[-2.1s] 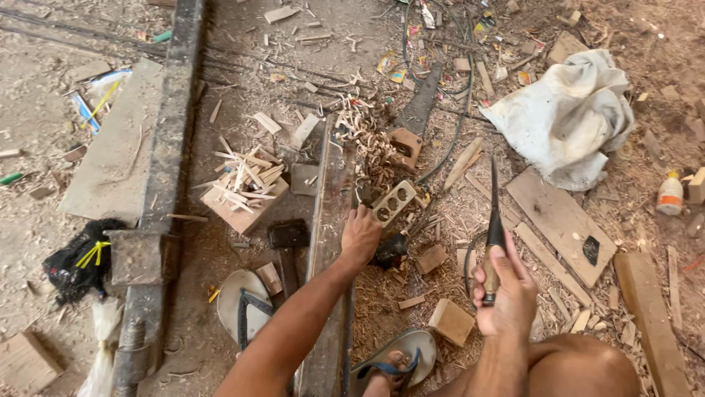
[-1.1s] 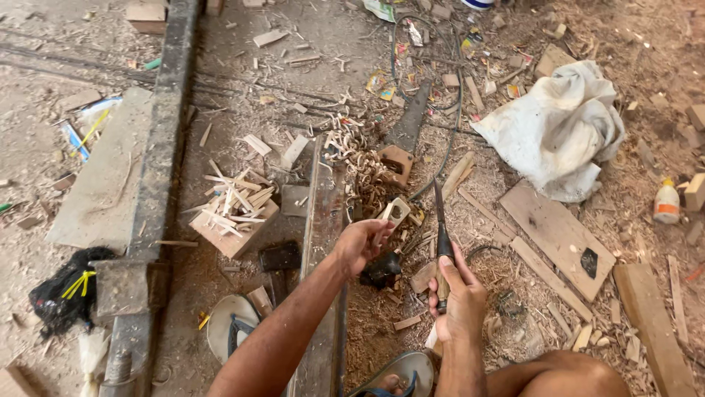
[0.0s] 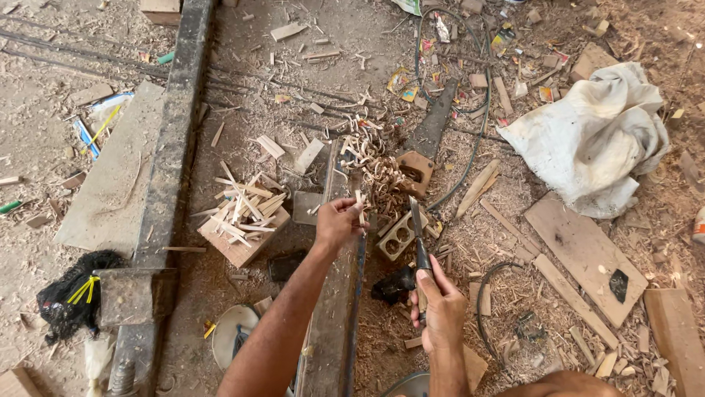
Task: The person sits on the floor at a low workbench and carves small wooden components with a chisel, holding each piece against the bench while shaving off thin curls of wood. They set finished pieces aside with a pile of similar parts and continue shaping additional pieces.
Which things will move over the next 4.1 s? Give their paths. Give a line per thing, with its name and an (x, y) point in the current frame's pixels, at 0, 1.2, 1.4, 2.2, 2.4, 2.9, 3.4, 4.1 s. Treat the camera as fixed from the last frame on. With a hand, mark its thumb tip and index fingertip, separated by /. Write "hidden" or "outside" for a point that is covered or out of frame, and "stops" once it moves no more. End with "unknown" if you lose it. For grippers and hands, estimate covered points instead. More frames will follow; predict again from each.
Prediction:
wood chisel: (421, 256) (368, 256) (369, 259) (373, 227) (375, 228) (387, 233) (379, 233) (378, 238)
small wooden peg: (359, 207) (360, 193) (363, 195) (362, 196) (362, 195) (363, 190) (366, 193) hidden
right hand: (419, 276)/(429, 258) (368, 285)/(379, 264) (370, 278)/(382, 256) (377, 256)/(385, 238) (378, 258)/(386, 240) (393, 250)/(394, 233) (377, 258)/(387, 239) (379, 261)/(387, 241)

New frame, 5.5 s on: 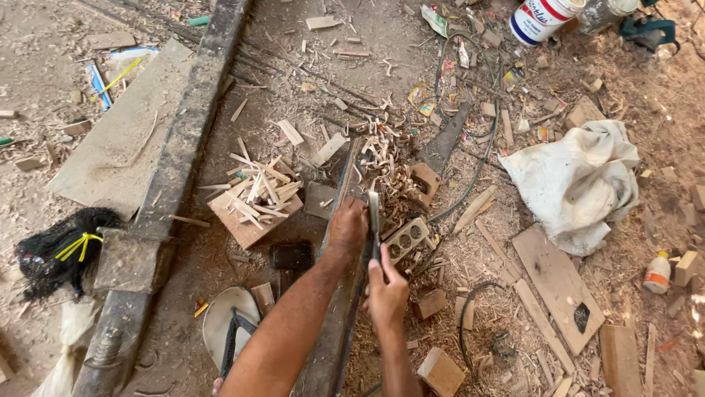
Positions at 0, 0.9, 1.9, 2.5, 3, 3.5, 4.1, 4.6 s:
wood chisel: (376, 243) (379, 239) (401, 258) (427, 207) (518, 174) (485, 217) (489, 208) (476, 198)
small wooden peg: hidden hidden (370, 191) (250, 171) hidden hidden hidden hidden
left hand: (362, 211)/(365, 210) (367, 216)/(366, 215) (360, 201)/(359, 195) (252, 189)/(241, 180) (326, 225)/(326, 222) (355, 235)/(356, 231) (372, 248)/(371, 242) (380, 256)/(376, 235)
right hand: (373, 269)/(383, 251) (375, 265)/(385, 248) (405, 266)/(401, 254) (421, 234)/(428, 205) (528, 231)/(544, 185) (491, 262)/(502, 227) (492, 245)/(500, 216) (479, 231)/(486, 204)

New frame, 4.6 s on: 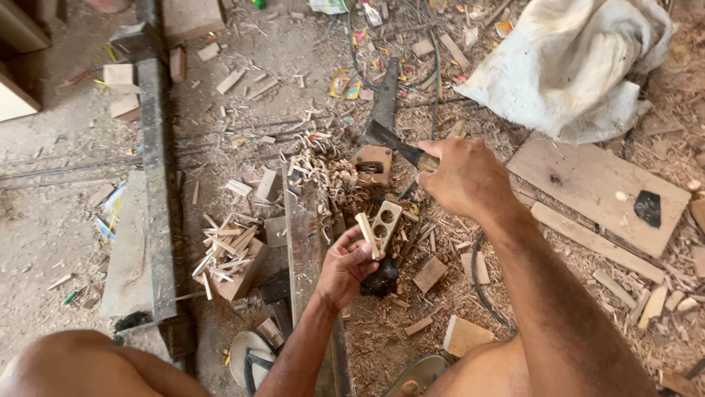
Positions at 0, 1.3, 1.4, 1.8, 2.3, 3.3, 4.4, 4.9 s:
wood chisel: (408, 151) (358, 223) (358, 224) (361, 263) (360, 276) (359, 252) (363, 230) (362, 233)
small wooden peg: (368, 236) (345, 198) (345, 199) (345, 201) (346, 210) (346, 201) (340, 199) (342, 206)
left hand: (368, 246)/(365, 226) (351, 213)/(347, 211) (350, 215)/(347, 217) (345, 221)/(340, 225) (348, 227)/(344, 231) (342, 227)/(344, 227) (343, 213)/(341, 213) (342, 219)/(342, 218)
right hand: (425, 182)/(426, 150) (363, 244)/(372, 224) (363, 244)/(372, 225) (362, 290)/(374, 267) (360, 288)/(371, 265) (363, 269)/(368, 253) (368, 255)/(376, 235) (366, 254)/(373, 234)

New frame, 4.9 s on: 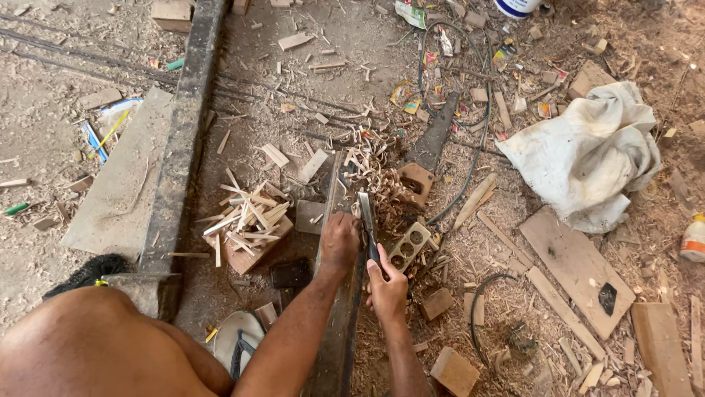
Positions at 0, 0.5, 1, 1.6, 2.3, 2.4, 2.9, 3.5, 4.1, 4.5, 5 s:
wood chisel: (371, 243) (365, 271) (368, 248) (370, 237) (371, 244) (369, 267) (369, 253) (369, 240) (381, 245) (368, 268) (368, 263)
right hand: (370, 264)/(379, 247) (362, 289)/(376, 269) (368, 279)/(379, 261) (369, 266)/(380, 248) (370, 268)/(381, 250) (369, 288)/(379, 271) (369, 284)/(380, 266) (370, 268)/(380, 250) (382, 267)/(388, 249) (369, 288)/(378, 270) (367, 290)/(378, 271)

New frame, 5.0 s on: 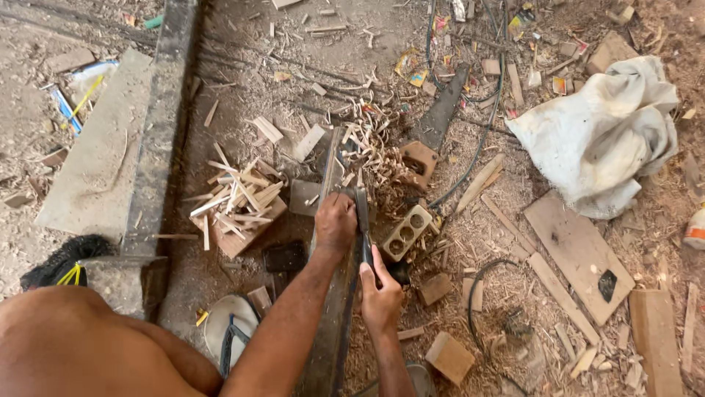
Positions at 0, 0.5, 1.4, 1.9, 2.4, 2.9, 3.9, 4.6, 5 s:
wood chisel: (366, 243) (366, 245) (385, 226) (367, 241) (367, 247) (367, 238) (368, 232) (484, 230) (486, 203)
small wooden peg: (360, 183) (359, 185) (358, 179) (360, 179) (360, 185) (361, 180) hidden (332, 173) (251, 169)
left hand: (353, 206)/(349, 206) (352, 206)/(348, 206) (357, 196)/(356, 192) (354, 200)/(352, 200) (353, 206)/(350, 207) (355, 206)/(352, 206) (357, 205)/(353, 203) (323, 188)/(322, 187) (254, 184)/(249, 185)
right hand: (364, 270)/(376, 251) (365, 257)/(375, 238) (387, 242)/(389, 224) (367, 265)/(377, 247) (366, 276)/(377, 257) (367, 261)/(379, 241) (368, 255)/(377, 236) (492, 253)/(498, 234) (495, 220)/(501, 205)

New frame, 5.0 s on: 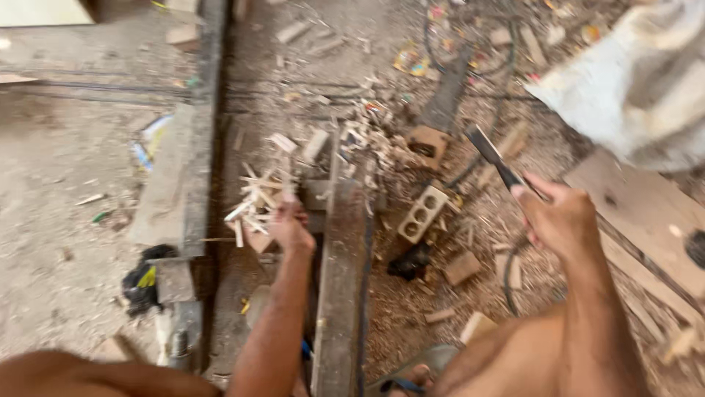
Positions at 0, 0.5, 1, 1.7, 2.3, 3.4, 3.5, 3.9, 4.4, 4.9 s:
wood chisel: (507, 174) (535, 174) (536, 177) (517, 173) (516, 174) (402, 208) (395, 211) (396, 212) (397, 237) (393, 220)
small wooden peg: hidden hidden hidden (404, 293) (400, 279) (378, 173) (364, 171) (372, 173) (384, 177) (381, 173)
left hand: (292, 197)/(288, 199) (341, 205)/(343, 207) (384, 282)/(371, 254) (402, 294)/(399, 291) (399, 271)/(404, 274) (379, 183)/(376, 183) (377, 178)/(374, 179) (378, 188)/(378, 185) (375, 198)/(379, 197) (372, 193)/(375, 191)
right hand: (518, 190)/(527, 174) (544, 196)/(551, 182) (545, 200)/(551, 187) (528, 195)/(534, 182) (526, 196)/(535, 182) (406, 229)/(415, 208) (396, 231)/(407, 210) (397, 237)/(407, 218) (399, 258)/(409, 240) (397, 246)/(405, 228)

